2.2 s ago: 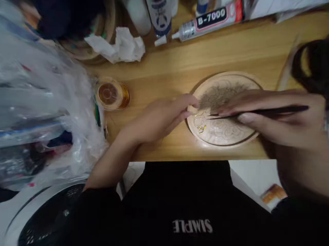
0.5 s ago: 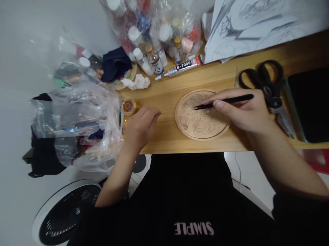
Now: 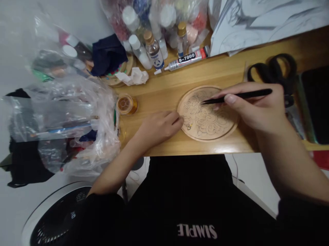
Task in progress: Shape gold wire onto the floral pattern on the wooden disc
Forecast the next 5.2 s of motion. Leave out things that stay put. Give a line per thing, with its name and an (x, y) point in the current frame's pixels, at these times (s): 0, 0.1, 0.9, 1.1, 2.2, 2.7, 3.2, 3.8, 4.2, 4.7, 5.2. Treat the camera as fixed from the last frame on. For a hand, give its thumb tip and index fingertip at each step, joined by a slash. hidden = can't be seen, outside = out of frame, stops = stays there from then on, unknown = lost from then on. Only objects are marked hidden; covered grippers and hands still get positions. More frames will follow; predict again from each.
black tweezers: (237, 97) (237, 96) (210, 117) (210, 114) (209, 117) (213, 114) (217, 109) (212, 113) (207, 114) (208, 114) (208, 117)
left hand: (179, 121)/(179, 120) (178, 121)/(178, 119) (175, 121)/(181, 123) (175, 119)/(179, 122) (179, 119)/(177, 126) (180, 120)/(175, 127) (181, 118)/(177, 125) (182, 118)/(180, 123) stops
right hand: (220, 99)/(217, 94) (220, 100)/(216, 93) (200, 125)/(190, 120) (201, 122)/(189, 115) (199, 122)/(191, 120) (203, 121)/(193, 116) (205, 116)/(198, 110) (203, 122)/(194, 117) (203, 122)/(189, 118) (204, 121)/(192, 117) (202, 124)/(189, 117)

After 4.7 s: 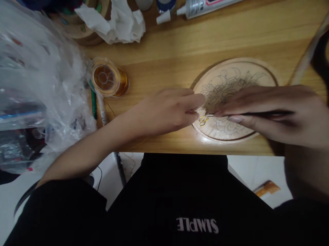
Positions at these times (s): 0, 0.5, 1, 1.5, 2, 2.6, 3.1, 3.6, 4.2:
black tweezers: (250, 114) (249, 119) (247, 118) (237, 118) (237, 125) (240, 132) (241, 129) (246, 127) (241, 128)
left hand: (196, 112)/(190, 117) (198, 115)/(192, 117) (194, 112)/(192, 116) (193, 110)/(194, 115) (193, 113)/(195, 115) (193, 112)/(193, 114) (191, 112)/(189, 117) (190, 118)/(187, 121) (192, 118)/(189, 123)
right hand: (233, 122)/(219, 116) (228, 125)/(216, 115) (231, 125)/(210, 120) (228, 125)/(202, 115) (221, 127)/(204, 116) (223, 128)/(212, 117) (222, 127)/(215, 117) (225, 128)/(222, 117) (219, 129)/(210, 116)

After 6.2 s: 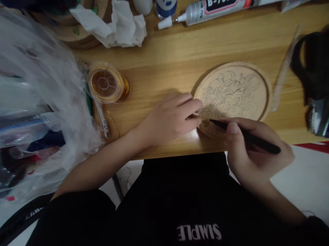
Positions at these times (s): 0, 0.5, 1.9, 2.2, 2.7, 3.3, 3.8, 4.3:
black tweezers: (245, 135) (234, 134) (235, 134) (235, 133) (238, 132) (236, 132) (232, 137) (239, 133)
right hand: (225, 131)/(225, 120) (218, 130)/(220, 117) (217, 131)/(219, 117) (218, 131)/(220, 116) (220, 129)/(222, 113) (219, 129)/(213, 117) (216, 132)/(206, 122) (219, 129)/(217, 122)

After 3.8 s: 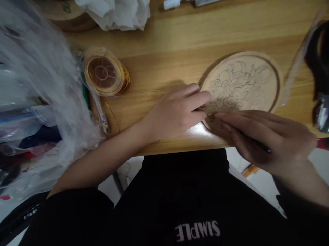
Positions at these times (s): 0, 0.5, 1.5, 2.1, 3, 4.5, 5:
black tweezers: (243, 133) (250, 129) (258, 128) (257, 127) (260, 126) (323, 134) (245, 136)
thin gold wire strand: (208, 114) (208, 113) (209, 113) (218, 112) (220, 109) stops
left hand: (205, 109)/(203, 112) (202, 109)/(203, 112) (203, 112)/(204, 107) (213, 99)/(220, 114) (220, 100)/(225, 109) (226, 104)/(234, 106) (224, 102)/(233, 104)
right hand: (223, 128)/(216, 117) (226, 125)/(227, 117) (232, 124)/(242, 112) (233, 125)/(243, 113) (235, 121)/(244, 110) (303, 121)/(265, 116) (226, 131)/(215, 116)

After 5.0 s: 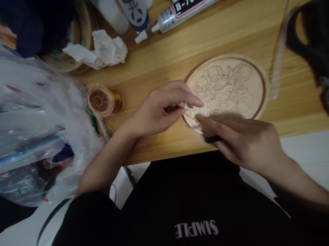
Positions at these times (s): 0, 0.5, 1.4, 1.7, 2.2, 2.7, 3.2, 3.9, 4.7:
black tweezers: (229, 137) (227, 136) (235, 130) (229, 132) (235, 129) (267, 118) (237, 121) (239, 123) (239, 124)
left hand: (195, 109)/(204, 109) (195, 110)/(205, 111) (187, 113)/(192, 123) (189, 115)/(194, 124) (186, 113)/(193, 123) (184, 112)/(193, 124) (182, 112)/(192, 123) (189, 110)/(188, 125) (190, 113)/(190, 122)
right hand: (212, 133)/(197, 121) (210, 133)/(199, 120) (219, 128)/(202, 113) (216, 129)/(199, 115) (219, 127)/(209, 115) outside/(235, 106) (211, 120)/(212, 113) (213, 120)/(213, 116) (213, 127)/(216, 114)

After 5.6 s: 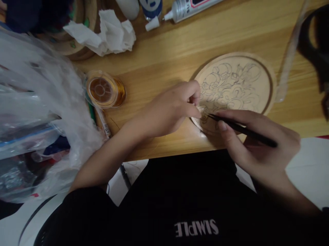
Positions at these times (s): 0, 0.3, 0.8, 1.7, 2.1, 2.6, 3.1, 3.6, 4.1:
black tweezers: (242, 129) (251, 117) (246, 104) (248, 119) (242, 124) (249, 122) (242, 130) (246, 126) (253, 125)
left hand: (193, 110)/(195, 120) (195, 109)/(196, 114) (197, 108)/(196, 109) (198, 110)/(195, 110) (189, 107)/(196, 120) (190, 107)/(196, 120) (191, 106)/(199, 119) (199, 114)/(194, 115) (194, 112)/(203, 119)
right hand: (219, 131)/(219, 112) (230, 125)/(221, 114) (232, 116)/(216, 114) (226, 124)/(220, 114) (220, 128)/(216, 119) (224, 125)/(224, 115) (220, 129)/(217, 123) (225, 127)/(226, 119) (229, 126)/(237, 114)

